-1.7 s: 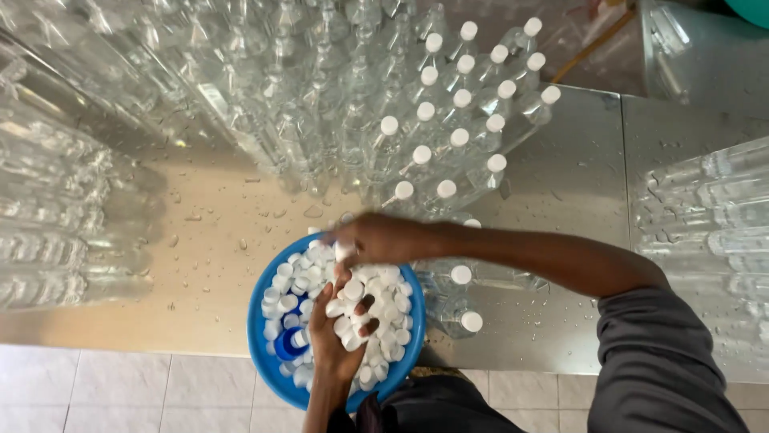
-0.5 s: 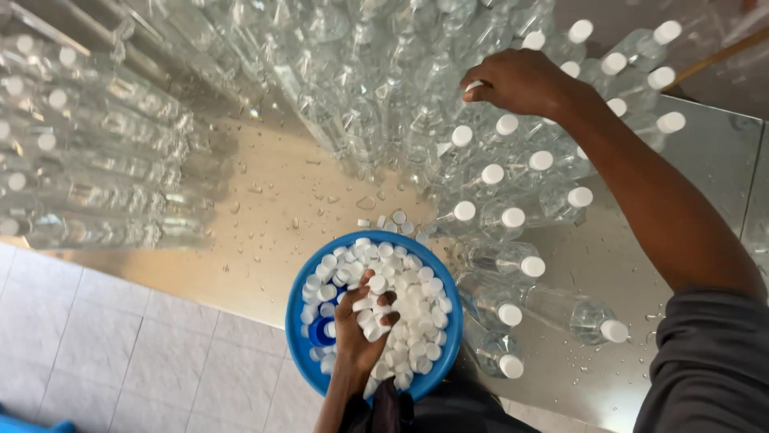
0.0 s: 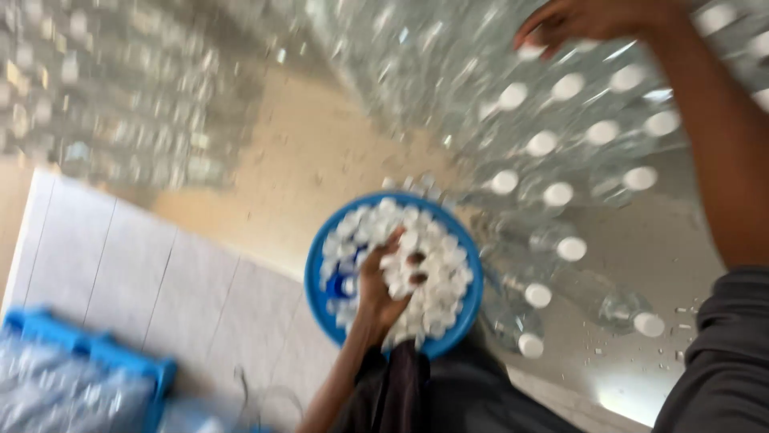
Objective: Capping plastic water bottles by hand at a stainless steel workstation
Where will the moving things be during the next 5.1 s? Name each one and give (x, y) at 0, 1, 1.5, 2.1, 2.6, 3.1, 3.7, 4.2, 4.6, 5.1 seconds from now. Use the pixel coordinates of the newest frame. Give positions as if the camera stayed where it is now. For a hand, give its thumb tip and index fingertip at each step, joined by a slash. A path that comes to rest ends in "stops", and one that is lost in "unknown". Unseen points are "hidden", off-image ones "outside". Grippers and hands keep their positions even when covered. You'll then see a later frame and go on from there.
handful of white caps: (398, 269) (401, 271) (400, 267) (399, 264) (430, 264) (450, 283) (393, 283) (398, 274) (423, 263) (448, 266)
white bottle cap: (530, 51) outside outside outside outside stops
white bottle cap: hidden hidden hidden hidden (420, 243) (444, 240) outside outside outside outside
right hand: (530, 48)/(515, 44) (556, 12)/outside outside outside (469, 168)/(466, 161) (442, 253)/(438, 235) (541, 7)/outside outside outside (462, 240)/(457, 222)

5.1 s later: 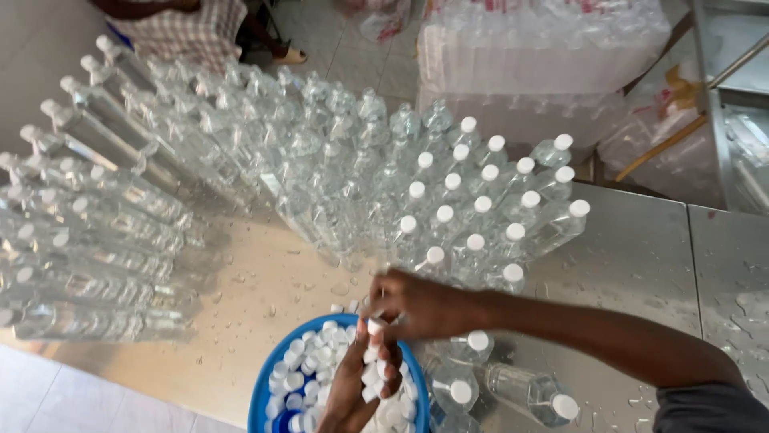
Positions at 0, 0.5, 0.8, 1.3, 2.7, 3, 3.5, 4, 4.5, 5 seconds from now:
handful of white caps: (374, 367) (356, 391) (348, 395) (341, 386) (331, 366) (333, 378) (326, 386) (329, 371) (326, 397) (307, 411)
white bottle cap: (376, 326) (437, 127) stops
white bottle cap: hidden hidden hidden hidden hidden hidden hidden (333, 339) (372, 216) (392, 193)
left hand: (362, 322)/(387, 337) (353, 353)/(369, 336) (346, 361)/(357, 350) (336, 348)/(354, 338) (323, 339)/(331, 339) (328, 347)/(339, 342) (324, 347)/(334, 347) (320, 338)/(337, 340) (322, 355)/(333, 358) (305, 390)/(312, 376)
right hand: (373, 333)/(373, 322) (426, 143)/(433, 126) (422, 135)/(438, 124) (433, 130)/(435, 135) (437, 103)/(446, 101) (441, 99)/(440, 105) (447, 106)/(442, 107) (355, 267)/(349, 256) (369, 214)/(365, 212) (387, 192)/(386, 194)

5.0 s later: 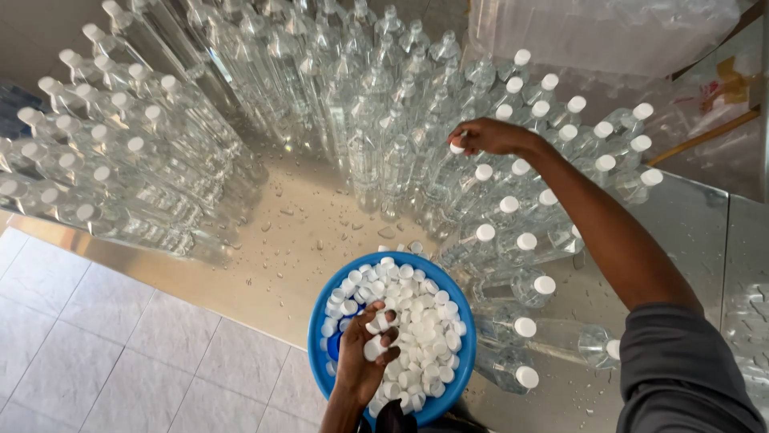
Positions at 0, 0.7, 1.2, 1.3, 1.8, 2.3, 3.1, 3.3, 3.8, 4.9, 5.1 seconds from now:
handful of white caps: (377, 336) (401, 315) (405, 308) (400, 302) (385, 309) (385, 313) (399, 295) (382, 311) (365, 323) (390, 305) (392, 299)
white bottle cap: hidden (401, 295) (414, 263) (418, 231) (465, 108) (466, 115) stops
white bottle cap: hidden hidden hidden hidden hidden hidden (416, 231) (470, 90) (476, 86) (481, 82) (481, 82)
left hand: (376, 317)/(381, 306) (369, 276)/(419, 278) (398, 272)/(419, 272) (399, 276)/(413, 261) (391, 293)/(395, 273) (390, 280)/(391, 277) (395, 257)/(410, 254) (368, 264)/(395, 275) (370, 310)/(367, 295) (386, 282)/(396, 276) (390, 275)/(396, 276)
right hand: (455, 142)/(450, 145) (403, 305)/(399, 280) (416, 265)/(403, 262) (426, 226)/(408, 221) (467, 103)/(461, 109) (476, 112)/(463, 113) (421, 235)/(410, 225) (468, 102)/(459, 93) (475, 80)/(470, 85) (457, 114)/(464, 113) (456, 110)/(467, 111)

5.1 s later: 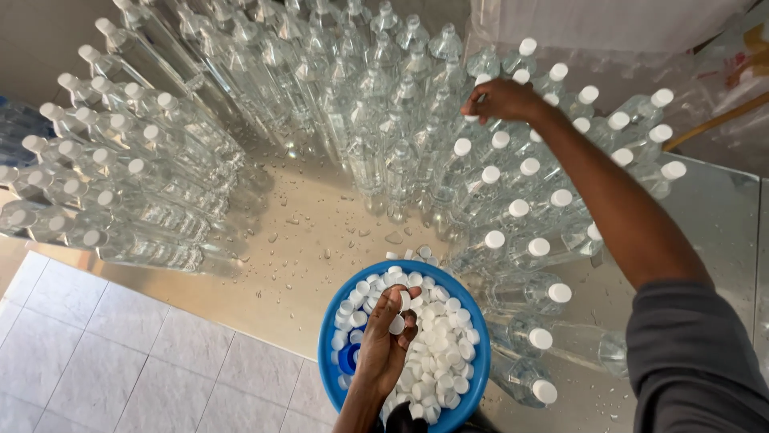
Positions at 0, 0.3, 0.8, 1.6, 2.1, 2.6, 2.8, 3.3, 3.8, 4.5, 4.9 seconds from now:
blue plastic bowl of caps: (404, 349) (404, 349) (404, 349) (404, 349) (404, 349) (404, 349) (406, 349) (401, 339) (319, 279) (439, 289) (439, 289)
handful of white caps: (399, 316) (404, 294) (402, 311) (377, 297) hidden hidden hidden hidden hidden hidden hidden
white bottle cap: (404, 300) (406, 277) (487, 43) (483, 52) (490, 44) (490, 44) (490, 44) hidden hidden hidden hidden
white bottle cap: hidden hidden (401, 311) (375, 296) (389, 265) (424, 158) (436, 117) (435, 118) (442, 129) hidden hidden
clear water bottle with white cap: (591, 346) (591, 346) (591, 346) (591, 346) (591, 346) (591, 346) (591, 346) (591, 346) (591, 346) (623, 355) outside
left hand: (396, 291)/(403, 291) (394, 271)/(404, 273) (401, 307)/(396, 294) (383, 297)/(375, 287) (402, 272)/(388, 249) (401, 287)/(374, 252) (356, 324)/(343, 302) (321, 339)/(315, 329) (248, 312)/(230, 305) outside outside/(656, 374)
right hand: (458, 110)/(470, 110) (412, 259)/(396, 240) (470, 57)/(479, 40) (479, 47)/(476, 51) (416, 177)/(413, 177) (417, 167)/(415, 161) (425, 113)/(429, 113) (426, 107)/(433, 115) (454, 127)/(450, 129) (636, 349)/(638, 329) outside

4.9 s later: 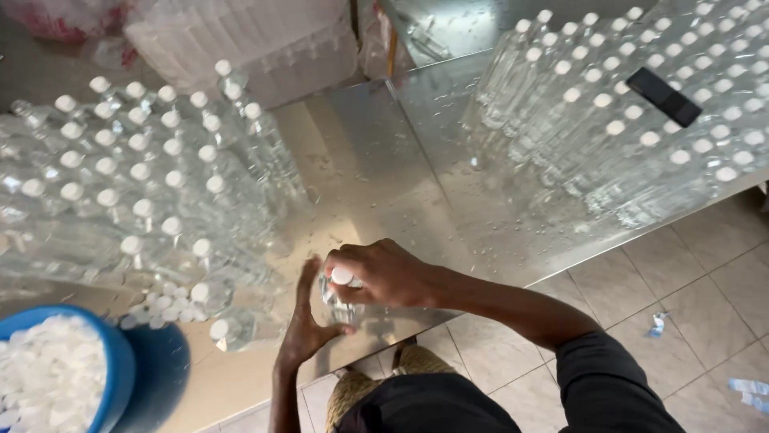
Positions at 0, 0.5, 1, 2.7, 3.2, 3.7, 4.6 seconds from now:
clear water bottle with white cap: (342, 296) (391, 309) (386, 329) hidden hidden hidden hidden
clear water bottle with white cap: (246, 328) (246, 328) (246, 328) (246, 328) (246, 328) (336, 276) (343, 268)
left hand: (358, 330)/(313, 261) (382, 330)/(411, 293) (356, 333)/(414, 323) (311, 328)/(278, 331) (278, 285)/(230, 321) (336, 285)/(343, 262) (338, 268)/(352, 254)
right hand: (332, 289)/(331, 275) (439, 266)/(435, 252) (437, 277)/(440, 282) (695, 181)/(698, 188) unknown

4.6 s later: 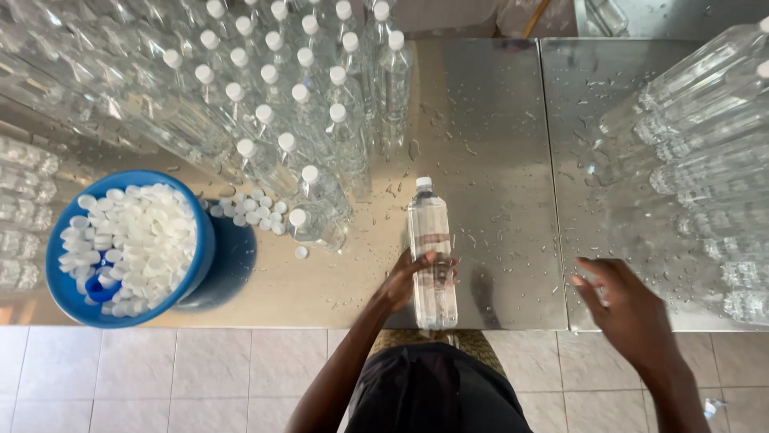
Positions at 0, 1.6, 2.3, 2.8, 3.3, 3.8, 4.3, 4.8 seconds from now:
clear water bottle with white cap: (433, 256) (533, 311) (737, 276) hidden hidden hidden hidden hidden
clear water bottle with white cap: (320, 227) (320, 227) (320, 227) (320, 227) (337, 235) (434, 253) (443, 246) (492, 276)
left hand: (428, 255)/(440, 240) (613, 347)/(589, 309) (575, 284)/(547, 240) (352, 229)/(291, 226) (360, 236)/(324, 223) (425, 246)/(445, 240) (438, 243)/(457, 236) (467, 283)/(483, 270)
right hand: (577, 282)/(575, 259) (615, 298)/(601, 299) (768, 269)/outside unknown

